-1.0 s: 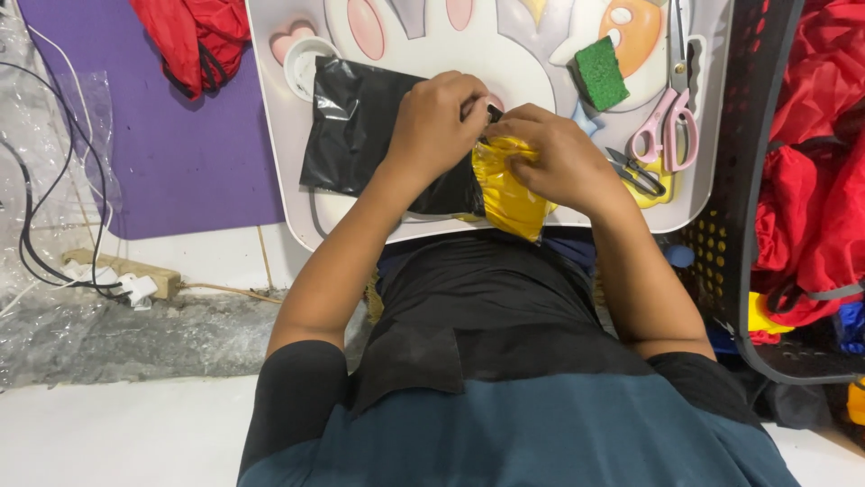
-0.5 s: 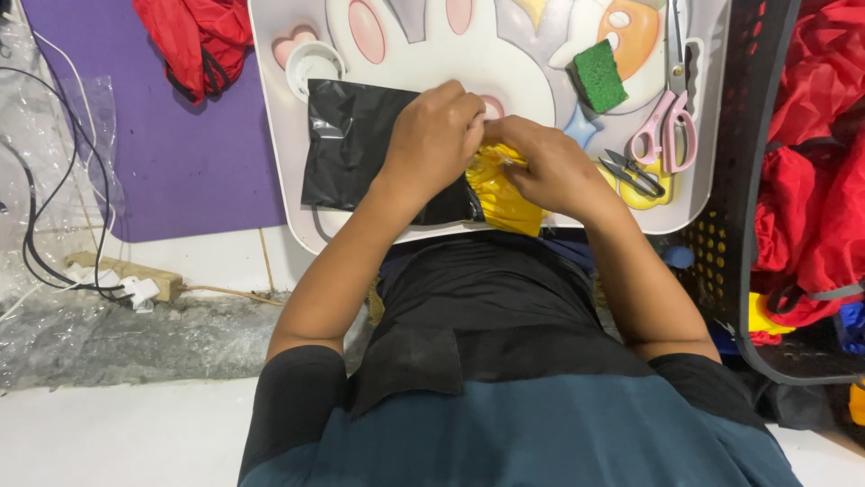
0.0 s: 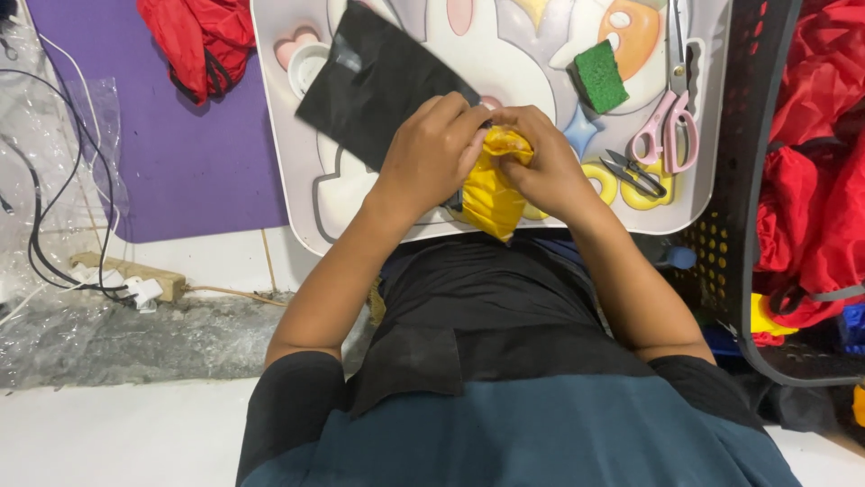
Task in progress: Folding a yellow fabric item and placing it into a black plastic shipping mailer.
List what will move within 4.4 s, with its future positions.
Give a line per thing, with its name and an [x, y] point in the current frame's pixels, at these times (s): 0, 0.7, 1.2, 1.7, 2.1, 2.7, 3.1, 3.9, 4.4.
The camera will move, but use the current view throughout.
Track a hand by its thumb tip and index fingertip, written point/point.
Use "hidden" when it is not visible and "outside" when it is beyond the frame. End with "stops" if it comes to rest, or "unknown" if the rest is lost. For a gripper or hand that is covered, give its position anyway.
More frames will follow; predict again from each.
black plastic mailer: [384, 97] [453, 70] [450, 52] [458, 49] [461, 43] [457, 41] [454, 41] [417, 42] [450, 53]
yellow fabric item in clear wrap: [495, 184] [506, 155] [504, 131] [517, 123] [517, 114] [523, 111] [525, 104] [523, 117] [534, 115]
left hand: [481, 131]/[486, 121] [421, 113]/[384, 101] [447, 114]/[443, 95] [460, 146]/[468, 113] [451, 151]/[452, 114] [447, 150]/[458, 154] [450, 149]/[459, 157] [482, 94]/[487, 70] [444, 122]/[415, 121]
right hand: [506, 161]/[490, 119] [513, 131]/[539, 88] [514, 120]/[531, 95] [503, 109]/[525, 88] [506, 98]/[524, 81] [512, 97]/[521, 84] [519, 91]/[525, 78] [500, 132]/[506, 144] [511, 107]/[522, 89]

